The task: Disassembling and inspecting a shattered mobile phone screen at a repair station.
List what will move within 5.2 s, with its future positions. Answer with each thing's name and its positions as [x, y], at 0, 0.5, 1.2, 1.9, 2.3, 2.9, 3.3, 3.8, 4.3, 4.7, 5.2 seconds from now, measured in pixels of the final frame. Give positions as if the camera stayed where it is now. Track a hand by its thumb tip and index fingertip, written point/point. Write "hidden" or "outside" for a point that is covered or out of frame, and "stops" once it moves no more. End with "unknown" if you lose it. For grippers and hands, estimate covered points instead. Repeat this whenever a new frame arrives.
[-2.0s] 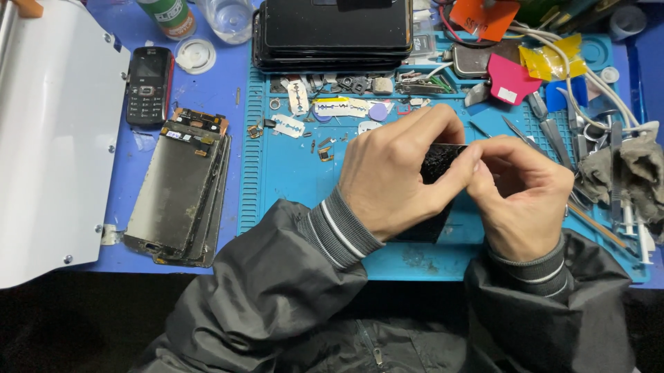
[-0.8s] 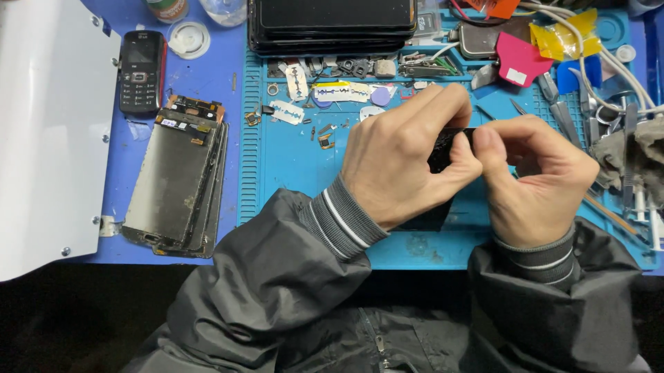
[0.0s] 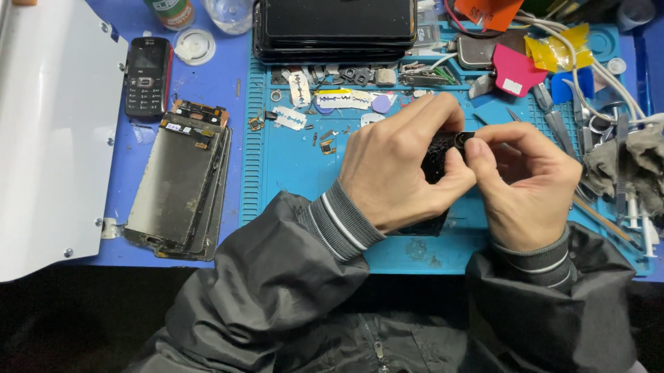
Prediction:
left hand: [457, 152]/[451, 131] [461, 141]/[448, 133] [460, 138]/[448, 132] [458, 141]/[448, 132] [454, 143]/[451, 135] [449, 156]/[451, 130] [466, 139]/[443, 133] [453, 152]/[446, 132] [457, 141]/[449, 134] [443, 142]/[451, 133] [450, 143]/[447, 132]
right hand: [474, 146]/[478, 142] [477, 159]/[475, 143] [473, 158]/[472, 143] [479, 155]/[473, 145] [467, 154]/[469, 140] [473, 145]/[470, 142] [463, 162]/[468, 141] [466, 146]/[467, 142] [472, 162]/[467, 143] [465, 154]/[467, 142] [472, 150]/[468, 146]

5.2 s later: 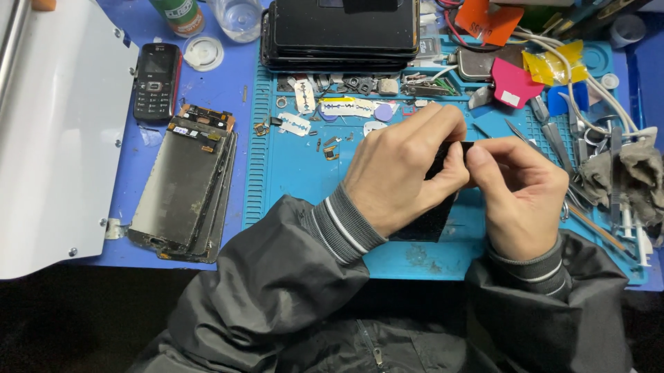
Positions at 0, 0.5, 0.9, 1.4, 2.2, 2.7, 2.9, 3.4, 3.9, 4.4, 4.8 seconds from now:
left hand: [454, 151]/[451, 140] [465, 153]/[450, 144] [447, 151]/[452, 142] [453, 140]/[454, 146] [460, 146]/[453, 148] [474, 151]/[450, 147] [468, 152]/[452, 144] [457, 153]/[453, 144] [458, 149]/[446, 144] [461, 153]/[446, 143] [452, 138]/[442, 137]
right hand: [474, 159]/[470, 155] [465, 174]/[467, 153] [468, 154]/[469, 154] [481, 161]/[472, 159] [473, 158]/[468, 161] [473, 179]/[466, 161] [479, 172]/[467, 156] [466, 165]/[467, 154] [463, 170]/[466, 160] stops

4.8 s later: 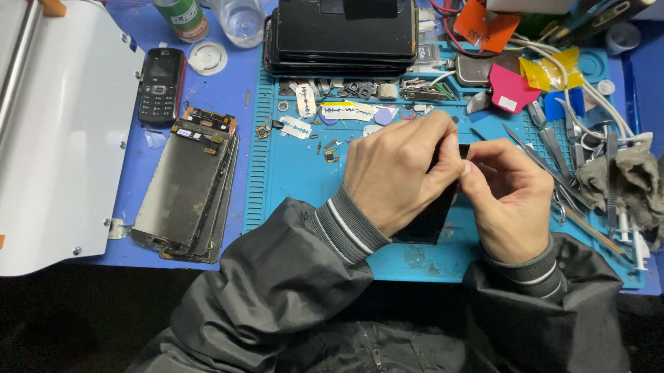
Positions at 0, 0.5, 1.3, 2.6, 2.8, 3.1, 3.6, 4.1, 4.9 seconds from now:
shattered black phone screen: [425, 198] [426, 197] [425, 199] [444, 201] [439, 200] [434, 197] [433, 168] [429, 178] [421, 183]
left hand: [450, 139]/[440, 139] [459, 149]/[444, 145] [456, 157]/[446, 147] [431, 125]/[422, 71] [434, 125]/[426, 79] [435, 125]/[431, 94] [442, 126]/[440, 115] [437, 138]/[442, 124] [440, 144]/[443, 132]
right hand: [460, 170]/[463, 160] [461, 170]/[464, 161] [460, 173]/[463, 163] [490, 155]/[476, 155] [488, 157]/[474, 153] [486, 159]/[474, 155] [518, 138]/[510, 121] [482, 149]/[488, 127] [464, 159]/[460, 144]

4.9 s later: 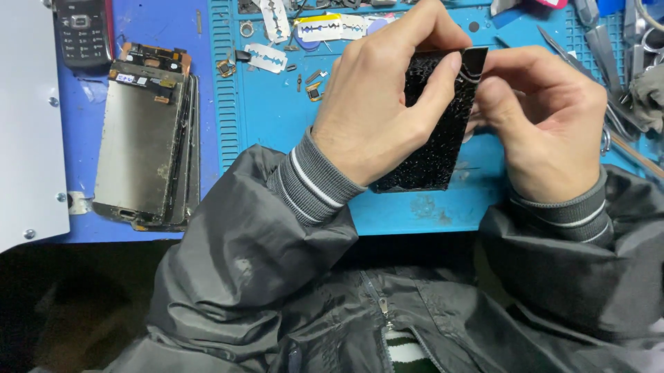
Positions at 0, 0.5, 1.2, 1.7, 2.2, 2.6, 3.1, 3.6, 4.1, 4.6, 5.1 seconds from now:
left hand: [451, 67]/[457, 49] [451, 61]/[454, 47] [456, 63]/[451, 52] [468, 63]/[442, 64] [463, 66]/[439, 70] [460, 69]/[444, 69] [483, 68]/[442, 70] [463, 77]/[443, 67] [475, 77]/[446, 73] [464, 94]/[457, 71] [473, 86]/[455, 72]
right hand: [483, 86]/[478, 66] [478, 83]/[480, 62] [478, 88]/[481, 66] [506, 94]/[481, 84] [474, 102]/[476, 83] [493, 101]/[482, 77] [480, 93]/[483, 77] [481, 104]/[473, 96] [478, 102]/[473, 88] [480, 103]/[477, 104] [468, 116]/[466, 99]

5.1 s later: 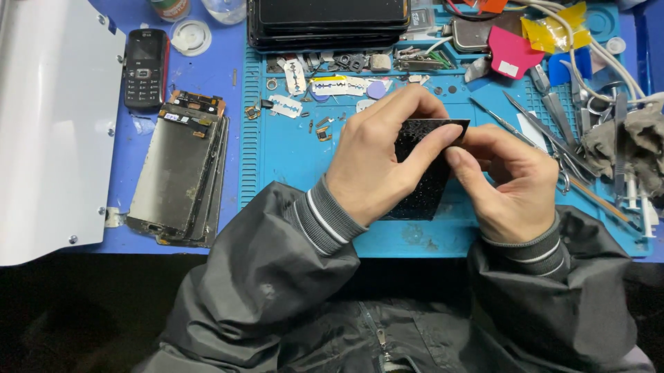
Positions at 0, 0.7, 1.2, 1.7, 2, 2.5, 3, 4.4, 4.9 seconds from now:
shattered black phone screen: [417, 172] [419, 172] [419, 173] [419, 175] [419, 176] [421, 176] [419, 177] [423, 175] [416, 158]
left hand: [453, 136]/[439, 125] [442, 146]/[448, 118] [440, 151]/[439, 125] [452, 134]/[437, 132] [441, 136]/[437, 129] [452, 136]/[436, 136] [431, 137]/[436, 132] [398, 94]/[407, 75] [420, 100]/[421, 97]
right hand: [454, 160]/[452, 146] [450, 159]/[459, 145] [470, 151]/[459, 143] [450, 156]/[460, 146] [448, 153]/[457, 149] [454, 155]/[464, 150] [451, 158]/[460, 150] [458, 157]/[454, 132] [454, 154]/[460, 136]

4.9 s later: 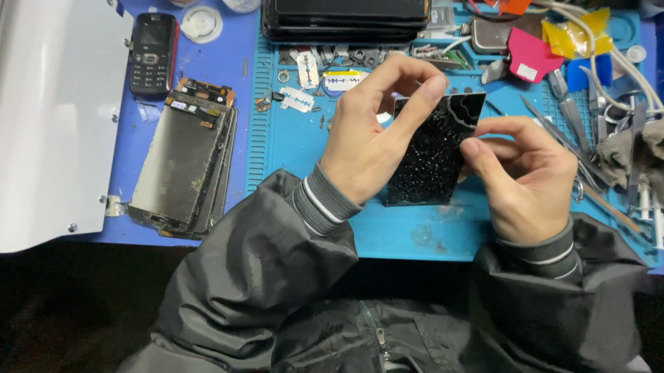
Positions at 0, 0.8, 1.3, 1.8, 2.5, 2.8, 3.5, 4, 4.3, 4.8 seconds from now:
shattered black phone screen: [430, 151] [426, 164] [429, 163] [423, 168] stops
left hand: [441, 90]/[441, 87] [444, 114]/[453, 108] [443, 124]/[451, 107] [456, 125]/[453, 118] [458, 114]/[456, 115] [472, 122]/[446, 120] [474, 123]/[453, 118] [463, 124]/[455, 118] [460, 126]/[452, 114] [474, 125]/[454, 119]
right hand: [468, 149]/[475, 131] [462, 167]/[471, 143] [455, 161]/[458, 139] [451, 166]/[457, 145] [451, 165]/[459, 144] [453, 166]/[460, 145] [454, 164]/[460, 145] [454, 163]/[456, 139] [489, 151]/[457, 133] [471, 137]/[465, 135]

